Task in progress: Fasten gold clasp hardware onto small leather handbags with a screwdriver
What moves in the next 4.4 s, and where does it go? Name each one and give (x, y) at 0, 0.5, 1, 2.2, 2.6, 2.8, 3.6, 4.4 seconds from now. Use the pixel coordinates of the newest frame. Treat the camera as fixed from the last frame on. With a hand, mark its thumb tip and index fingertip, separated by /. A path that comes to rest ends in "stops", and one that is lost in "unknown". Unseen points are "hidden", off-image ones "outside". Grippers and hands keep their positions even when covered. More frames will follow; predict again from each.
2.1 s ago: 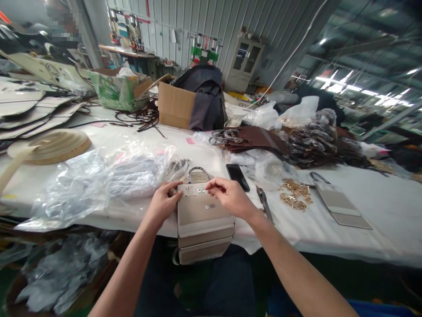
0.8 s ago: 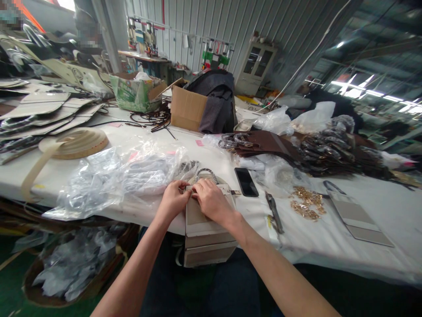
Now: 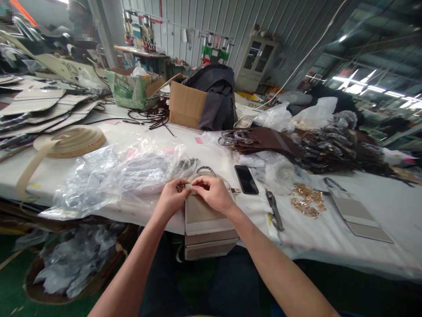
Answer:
left hand: (191, 188)/(191, 186) (191, 189)/(191, 185) (191, 189)/(190, 186) (220, 190)/(221, 181) (219, 187)/(227, 185) (221, 190)/(227, 186) stops
right hand: (192, 187)/(191, 186) (193, 188)/(189, 189) (218, 196)/(210, 197) (242, 188)/(234, 187) (226, 192)/(225, 190) (226, 191)/(224, 190) (231, 185)/(226, 180) (226, 190)/(222, 188)

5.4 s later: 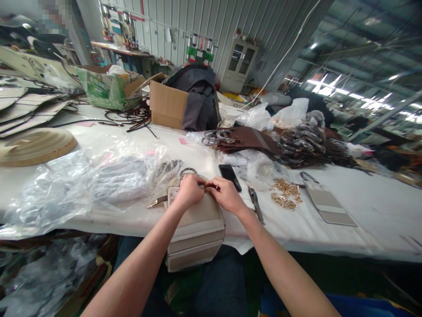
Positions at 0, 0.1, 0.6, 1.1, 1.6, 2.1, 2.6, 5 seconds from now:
flat metal screwdriver tool: (255, 203) (255, 203) (260, 205) (266, 208) (237, 194) (211, 180) stops
right hand: (208, 188)/(204, 188) (208, 188)/(204, 189) (243, 180)/(242, 176) (257, 192)/(261, 186) (247, 166)/(244, 188) (211, 159)/(216, 180) (212, 154)/(219, 174) (212, 161)/(213, 183)

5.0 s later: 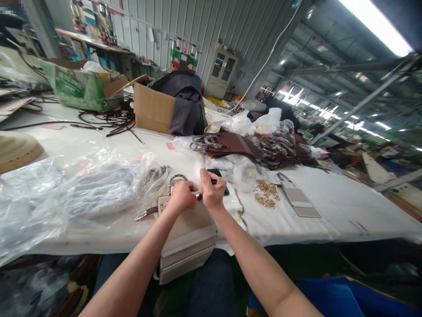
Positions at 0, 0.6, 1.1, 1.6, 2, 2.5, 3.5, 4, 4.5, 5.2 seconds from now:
flat metal screwdriver tool: (207, 188) (207, 185) (207, 188) (173, 198) (167, 196) (166, 197) (162, 195) (165, 197) (166, 186) (162, 198)
left hand: (194, 198)/(198, 194) (188, 191)/(195, 185) (161, 204)/(163, 197) (161, 206)/(164, 200) (161, 203)/(162, 203) (162, 205)/(161, 206) stops
right hand: (205, 170)/(205, 191) (199, 164)/(202, 186) (199, 166)/(201, 188) (172, 170)/(176, 193) (165, 172)/(172, 193) (166, 171)/(174, 192) (153, 159)/(166, 172) (169, 166)/(176, 189) (166, 148)/(177, 165) (157, 176)/(168, 197)

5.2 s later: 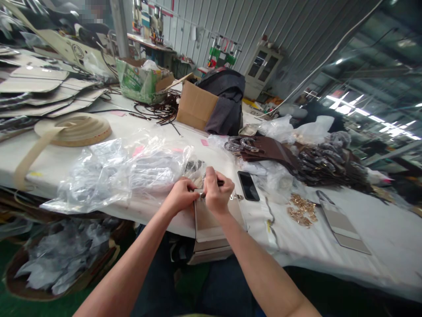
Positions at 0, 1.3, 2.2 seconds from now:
beige leather handbag: (214, 226) (218, 224) (221, 222)
flat metal screwdriver tool: (212, 188) (283, 220) (284, 219)
left hand: (197, 195)/(197, 195) (204, 193)/(199, 191) (200, 195)/(199, 186)
right hand: (209, 167)/(212, 188) (276, 185)/(278, 202) (233, 197)/(228, 185)

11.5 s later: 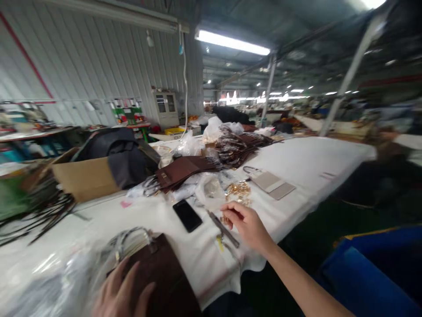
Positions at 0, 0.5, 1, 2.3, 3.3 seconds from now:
small gold clasp: (224, 217) (139, 288) (136, 291) (146, 290) (152, 311)
right hand: (225, 210)/(221, 212) (137, 275)/(134, 278) (136, 290)/(137, 278) (147, 282)/(143, 287) (154, 311)/(152, 303)

